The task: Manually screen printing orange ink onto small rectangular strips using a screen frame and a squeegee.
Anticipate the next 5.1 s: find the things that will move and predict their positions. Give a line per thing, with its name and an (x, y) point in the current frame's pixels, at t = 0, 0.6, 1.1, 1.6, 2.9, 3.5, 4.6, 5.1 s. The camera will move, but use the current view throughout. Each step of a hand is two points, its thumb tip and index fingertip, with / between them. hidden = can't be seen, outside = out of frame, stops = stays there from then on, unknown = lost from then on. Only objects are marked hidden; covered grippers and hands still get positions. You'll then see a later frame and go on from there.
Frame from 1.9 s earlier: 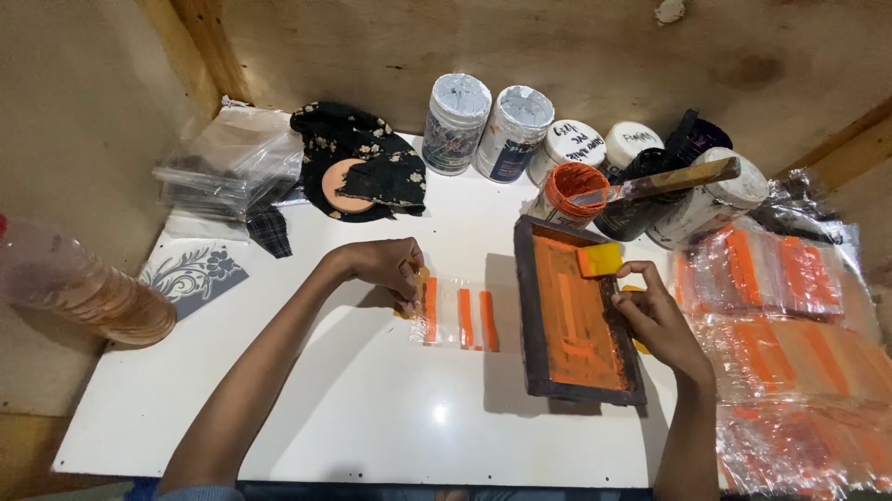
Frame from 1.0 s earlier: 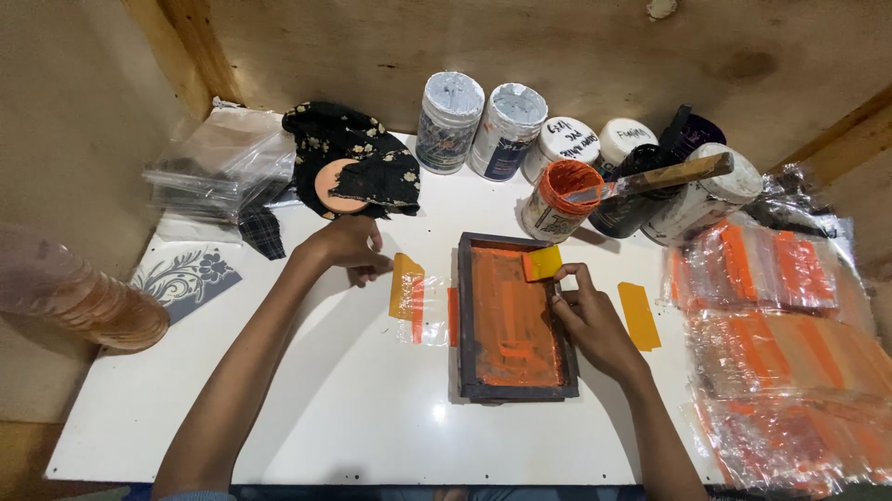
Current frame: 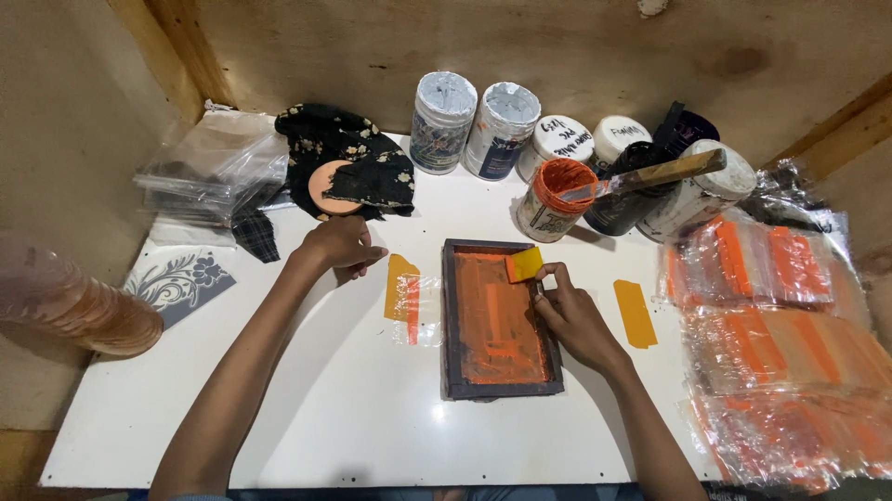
small yellow squeegee: (524, 264) (523, 263) (523, 265) (522, 263) (519, 264) (517, 265) (515, 244) (501, 251)
left hand: (382, 256)/(370, 253) (381, 254)/(369, 253) (384, 251)/(369, 252) (385, 249)/(370, 251) (450, 320)/(453, 235) (454, 321)/(453, 241) stops
right hand: (542, 301)/(538, 283) (539, 300)/(535, 282) (540, 300)/(535, 282) (539, 301)/(536, 285) (535, 256)/(548, 240) (521, 257)/(541, 235) (521, 250)/(522, 236) (509, 252)/(508, 249)

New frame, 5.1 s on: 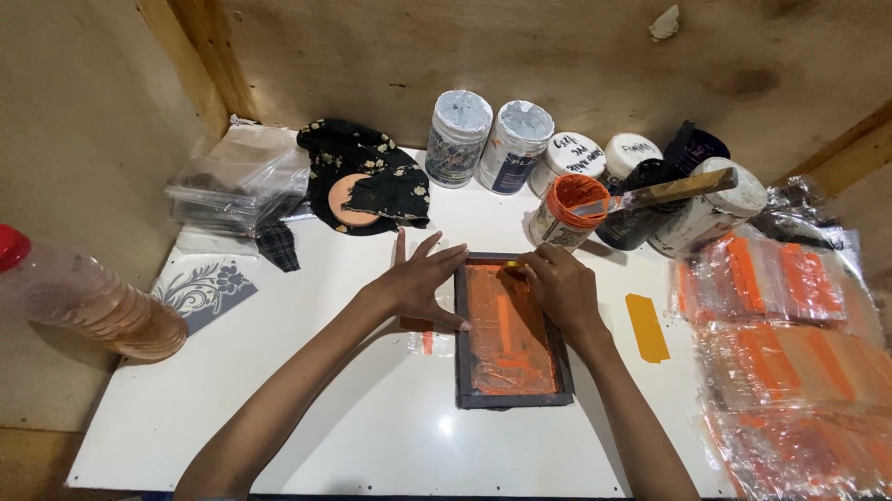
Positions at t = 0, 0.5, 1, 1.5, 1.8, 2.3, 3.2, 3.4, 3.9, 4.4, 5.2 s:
small yellow squeegee: (516, 264) (513, 263) (510, 264) (504, 269) (498, 271) (499, 267) (499, 273) (501, 276) (498, 287) (499, 303) (503, 328)
right hand: (523, 266)/(522, 262) (519, 266)/(519, 262) (516, 265)/(515, 262) (511, 271)/(506, 267) (507, 272)/(498, 269) (507, 267)/(505, 264) (513, 274)/(504, 270) (517, 280)/(503, 271) (515, 289)/(498, 281) (520, 307)/(502, 299) (534, 335)/(504, 320)

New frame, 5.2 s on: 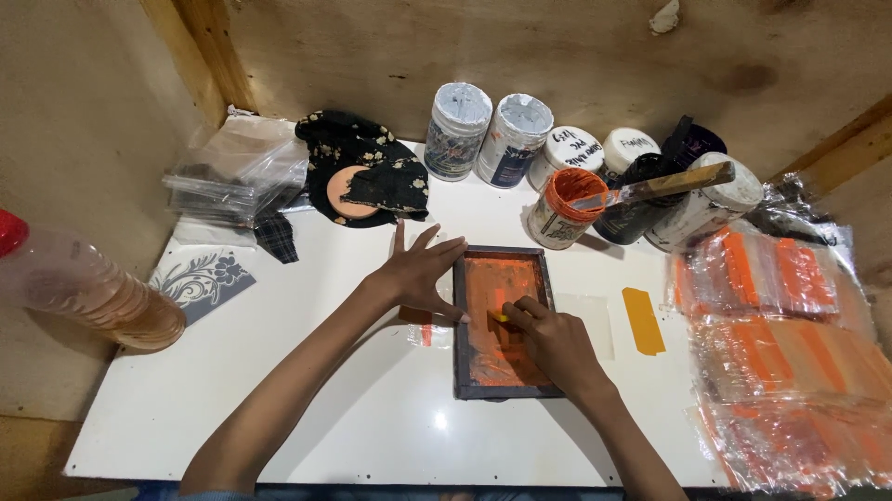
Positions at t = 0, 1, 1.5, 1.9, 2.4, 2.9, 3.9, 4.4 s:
small yellow squeegee: (502, 319) (506, 346) (511, 347) (549, 298) (547, 259) (507, 271) (500, 280) (498, 289)
right hand: (532, 325)/(502, 311) (525, 362)/(508, 336) (522, 368)/(516, 344) (563, 300)/(555, 280) (554, 259)/(560, 236) (519, 272)/(512, 258) (506, 282)/(496, 279) (516, 293)/(499, 286)

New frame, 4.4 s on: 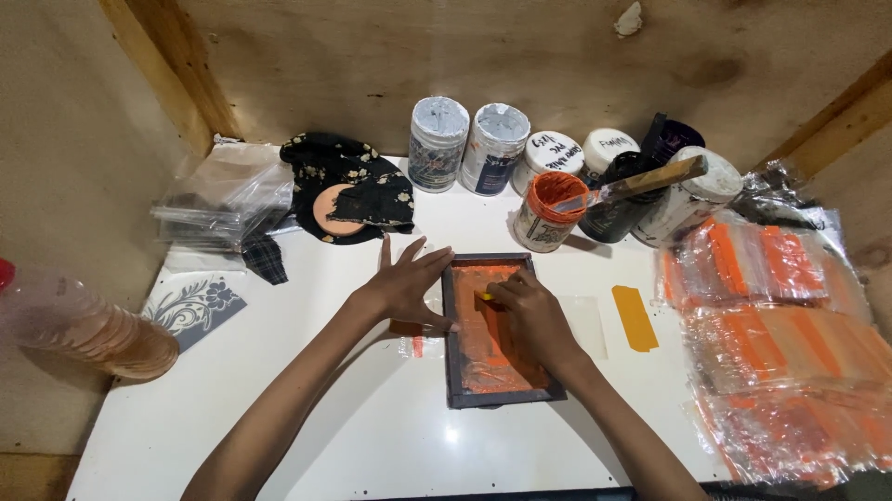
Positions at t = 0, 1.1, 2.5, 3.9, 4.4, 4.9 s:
small yellow squeegee: (486, 298) (494, 333) (528, 277) stops
clear plastic strip with orange stripes: (425, 345) (425, 345) (425, 345) (427, 327) stops
left hand: (458, 334)/(452, 258) (456, 333)/(452, 258) (415, 261)/(421, 245) (402, 306)/(405, 287) stops
right hand: (505, 300)/(487, 294) (516, 335)/(492, 326) (533, 276)/(540, 255) (540, 287)/(535, 264) (542, 296)/(538, 264) (539, 300)/(541, 275)

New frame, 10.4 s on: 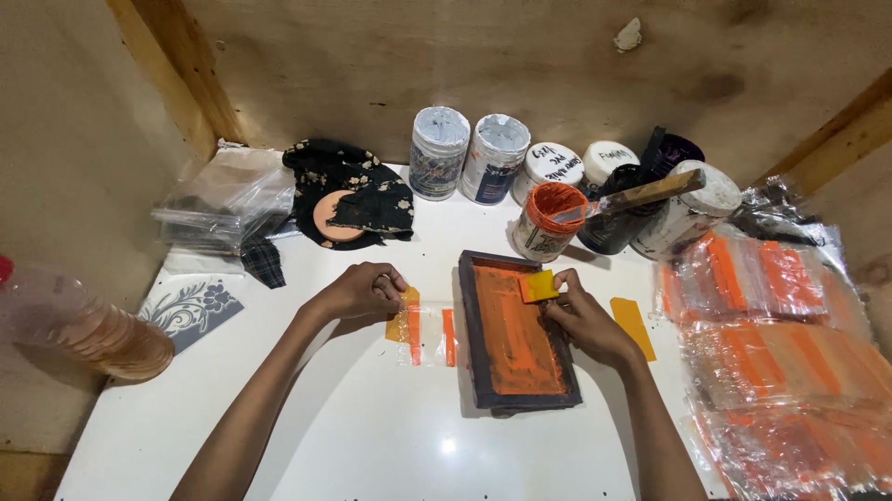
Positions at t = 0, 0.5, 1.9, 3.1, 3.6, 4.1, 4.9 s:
dark screen printing frame with orange mesh: (519, 330) (564, 320) (538, 326) (506, 336) stops
small yellow squeegee: (538, 287) (579, 279) (561, 282) (530, 289) stops
left hand: (397, 312)/(404, 293) (406, 304)/(408, 300) (392, 320)/(394, 308) (378, 276)/(377, 277) stops
right hand: (548, 307)/(555, 294) (596, 301)/(601, 285) (573, 304)/(579, 287) (543, 310)/(546, 297) stops

